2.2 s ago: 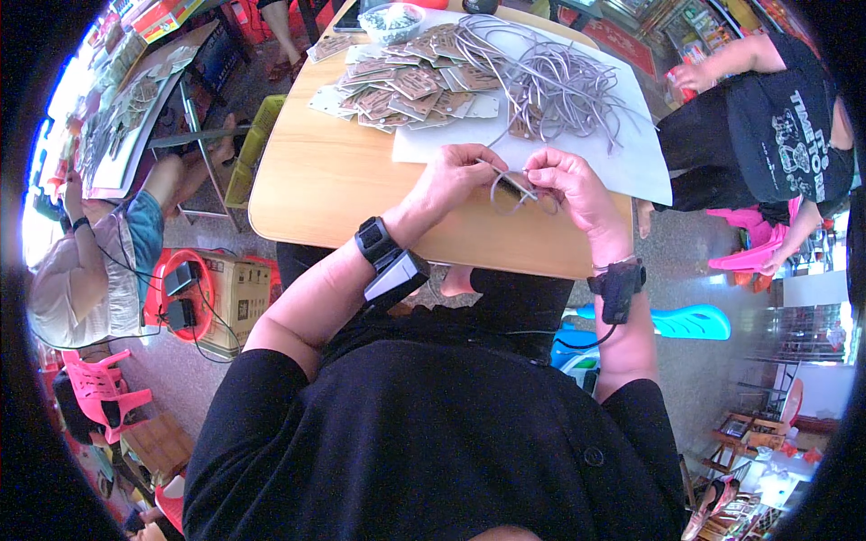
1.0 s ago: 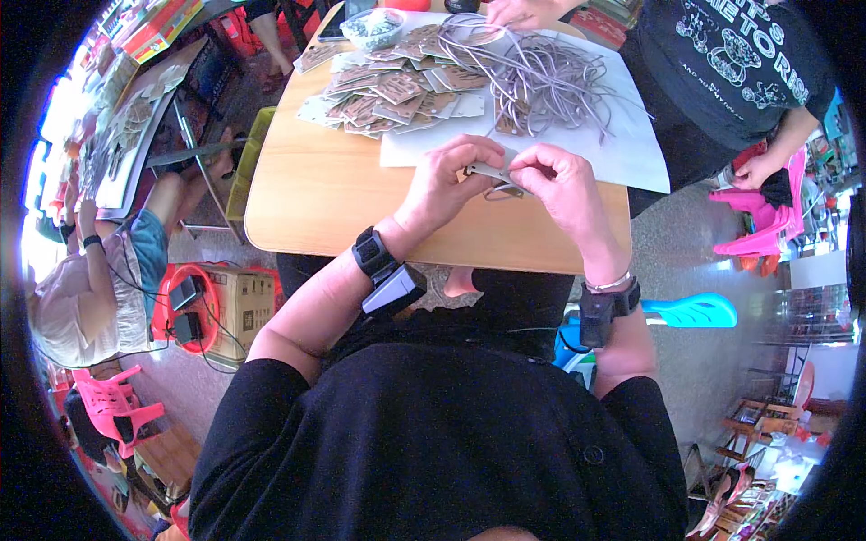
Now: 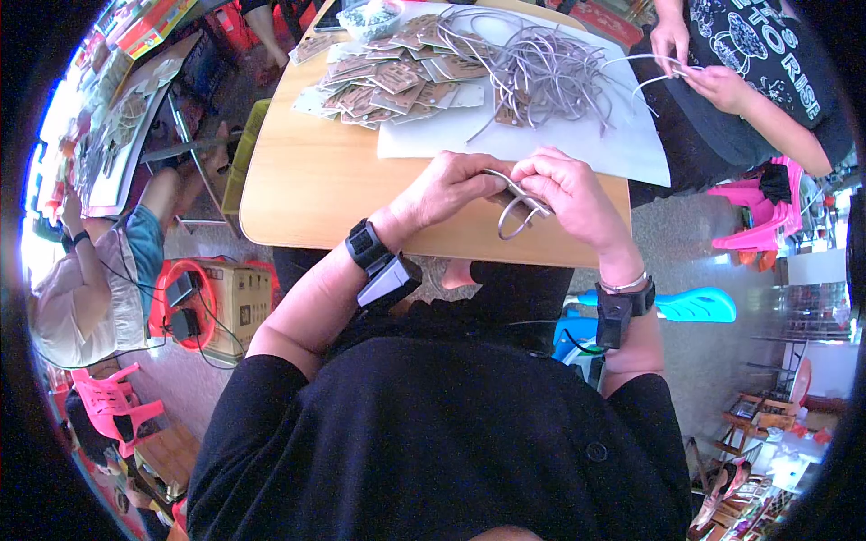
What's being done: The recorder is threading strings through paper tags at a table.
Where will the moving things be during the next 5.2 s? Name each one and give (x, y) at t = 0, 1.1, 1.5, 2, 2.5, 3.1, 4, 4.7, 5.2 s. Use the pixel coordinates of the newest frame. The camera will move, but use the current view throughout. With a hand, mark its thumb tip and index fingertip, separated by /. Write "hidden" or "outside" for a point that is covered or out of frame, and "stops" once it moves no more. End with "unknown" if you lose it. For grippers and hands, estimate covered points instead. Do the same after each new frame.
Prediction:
brown printed paper tag: (521, 197) (520, 191) (519, 194) (518, 192) (517, 195) (509, 189) (502, 188) (495, 181) (504, 182)
left hand: (501, 182)/(511, 178) (500, 179)/(506, 178) (501, 184)/(503, 182) (500, 182)/(506, 179) (501, 183)/(508, 177) (497, 181)/(502, 172) (492, 189)/(508, 173) (493, 183)/(495, 172) (493, 179)/(497, 170)
right hand: (526, 183)/(522, 181) (522, 177)/(517, 183) (522, 182)/(516, 189) (521, 181)/(519, 187) (521, 180)/(516, 191) (529, 165)/(524, 165) (524, 185)/(526, 185) (519, 183)/(518, 179) (518, 177)/(517, 175)

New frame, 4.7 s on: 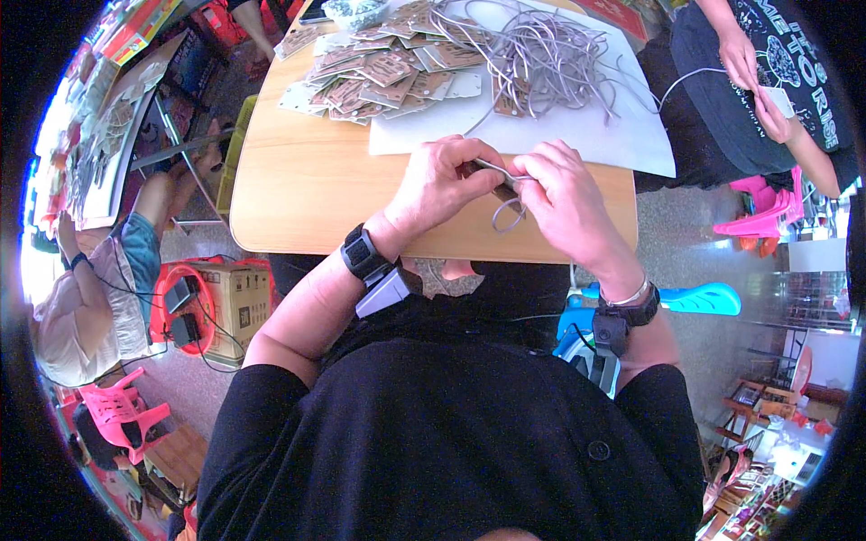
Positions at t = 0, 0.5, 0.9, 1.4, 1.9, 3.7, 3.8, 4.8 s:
brown printed paper tag: (495, 177) (504, 178) (517, 187) (513, 184) (498, 174) stops
gray string: (509, 206) (510, 201) (519, 191) (514, 192) (508, 193) (514, 204) (515, 208) (532, 193)
left hand: (493, 179)/(495, 166) (493, 174)/(497, 165) (493, 171)/(498, 169) (494, 172)/(497, 168) (488, 161)/(489, 159) (493, 166)/(491, 165) (492, 167)/(490, 165) (482, 155)/(482, 166)
right hand: (521, 179)/(520, 175) (519, 172)/(519, 170) (518, 167)/(507, 168) (509, 165)/(504, 166) (508, 157)/(500, 161) (511, 167)/(506, 163) (509, 167)/(505, 161) (543, 187)/(541, 170)

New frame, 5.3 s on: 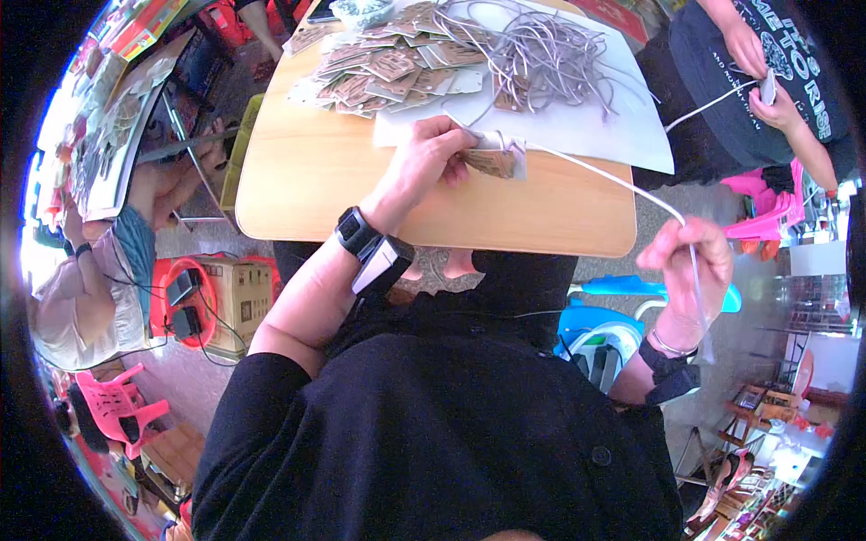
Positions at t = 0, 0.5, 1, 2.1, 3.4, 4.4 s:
brown printed paper tag: (494, 157) (510, 194) (498, 148) (486, 132) (492, 136) (507, 156)
gray string: (595, 169) (600, 149) (519, 132) (490, 128) (493, 125) (503, 154)
left hand: (470, 136)/(471, 149) (493, 169)/(492, 171) (474, 134)/(474, 148) (467, 126)/(470, 141) (472, 144)/(473, 140) (489, 152)/(489, 148)
right hand: (693, 253)/(682, 226) (784, 100)/(759, 59) (489, 169)/(498, 192) (489, 148)/(496, 156) (524, 126)/(520, 126) (528, 120)/(525, 134)

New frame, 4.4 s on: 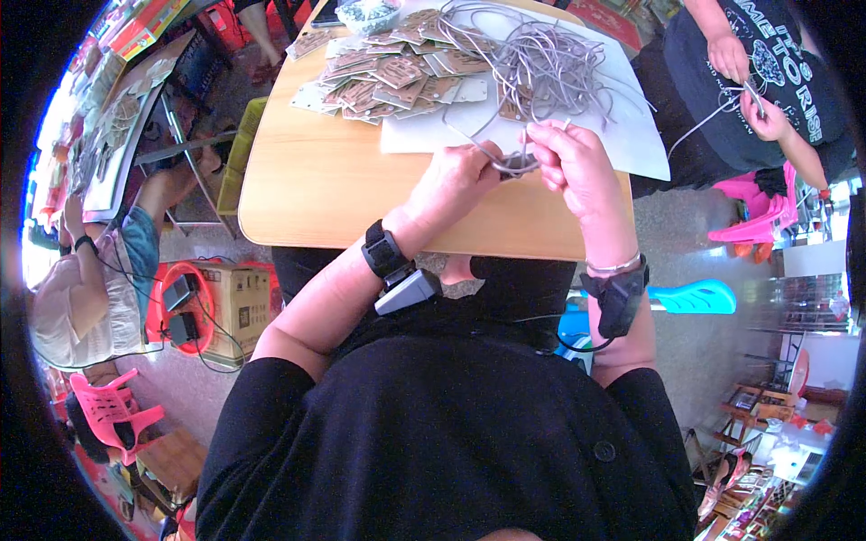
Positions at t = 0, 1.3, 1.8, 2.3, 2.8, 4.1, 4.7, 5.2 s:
brown printed paper tag: (514, 165) (513, 195) (509, 196) (497, 189) (432, 277) (493, 193) (484, 206) (502, 204)
gray string: (511, 162) (515, 147) (481, 148) (483, 146) (497, 198) (510, 159) (513, 188) (505, 181)
left hand: (497, 161)/(497, 157) (511, 171)/(514, 171) (472, 119)/(483, 127) (491, 153)/(501, 159) (473, 246)/(455, 249) (466, 162)/(474, 171) (480, 200)/(489, 199) (488, 196)/(499, 196)
right hand: (537, 130)/(533, 144) (529, 200)/(525, 189) (518, 214)/(534, 217) (503, 213)/(521, 220) (523, 159)/(503, 161) (518, 155)/(510, 151) (501, 192)/(496, 184) (527, 176)/(516, 188)

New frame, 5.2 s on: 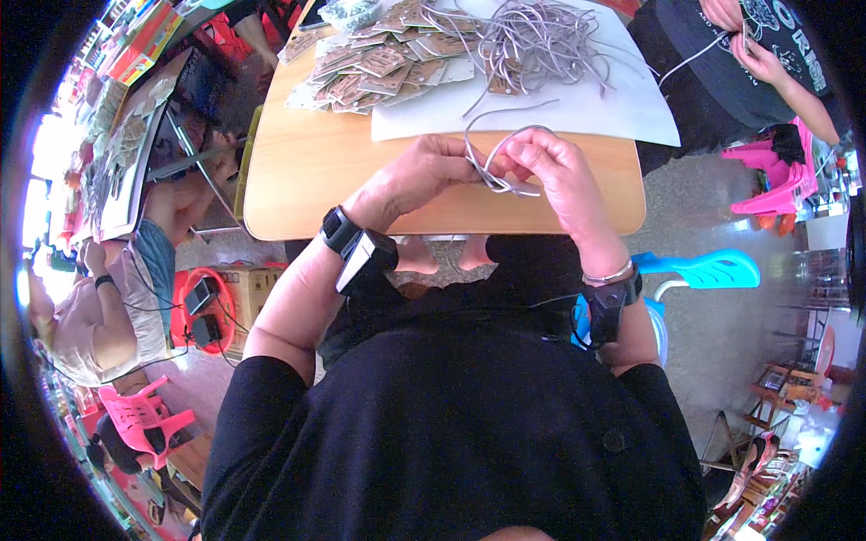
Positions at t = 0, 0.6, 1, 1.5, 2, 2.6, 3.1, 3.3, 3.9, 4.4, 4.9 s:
brown printed paper tag: (495, 180) (492, 169) (505, 178) (503, 182) (503, 194) (503, 189) (479, 175) (506, 192) (498, 173) (509, 205) (511, 182)
gray string: (494, 156) (491, 155) (491, 159) (493, 161) (495, 173) (484, 177) (472, 148) (489, 160) (487, 156) (500, 172) (499, 155)
left hand: (479, 173)/(491, 172) (482, 164)/(492, 170) (478, 167)/(492, 172) (478, 174)/(492, 176) (486, 180)/(493, 182) (488, 181)/(493, 181) (488, 182)/(490, 183) (490, 182)/(493, 183) (486, 166)/(495, 172) (499, 194)/(495, 197) (492, 174)/(492, 180)
right hand: (515, 147)/(505, 161) (521, 178)/(520, 173) (542, 169)/(532, 174) (536, 185)/(535, 189) (518, 187)/(522, 195) (509, 165)/(506, 176) (484, 184)/(492, 178) (493, 146)/(484, 151) (517, 186)/(523, 175) (497, 150)/(494, 162) (542, 121)/(537, 132)

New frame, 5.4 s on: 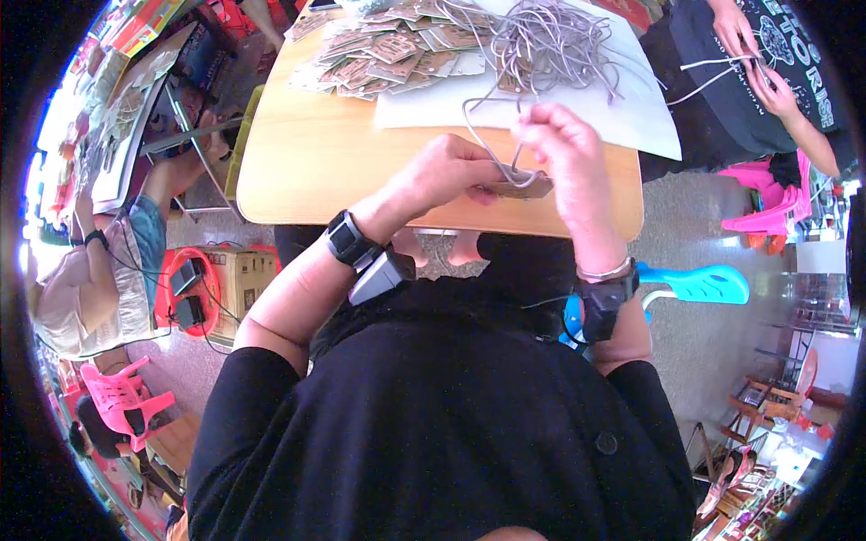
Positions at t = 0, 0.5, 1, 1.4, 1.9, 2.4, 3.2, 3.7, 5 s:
brown printed paper tag: (520, 183) (503, 151) (501, 134) (498, 133) (491, 130) (492, 136) (511, 173) (495, 175) (496, 183)
gray string: (511, 162) (539, 165) (498, 139) (494, 133) (494, 166) (484, 120) (507, 166) (501, 172) (468, 182)
left hand: (497, 173)/(499, 182) (473, 137)/(488, 145) (472, 123)/(489, 131) (475, 124)/(490, 129) (481, 131)/(483, 140) (489, 137)/(481, 143) (483, 166)/(489, 171) (471, 159)/(479, 161) (471, 166)/(474, 167)
right hand: (527, 127)/(519, 132) (620, 108)/(598, 93) (497, 158)/(505, 168) (492, 149)/(498, 154) (484, 138)/(492, 139) (532, 131)/(528, 137) (618, 83)/(597, 76) (575, 113)/(564, 103) (483, 161)/(481, 161)

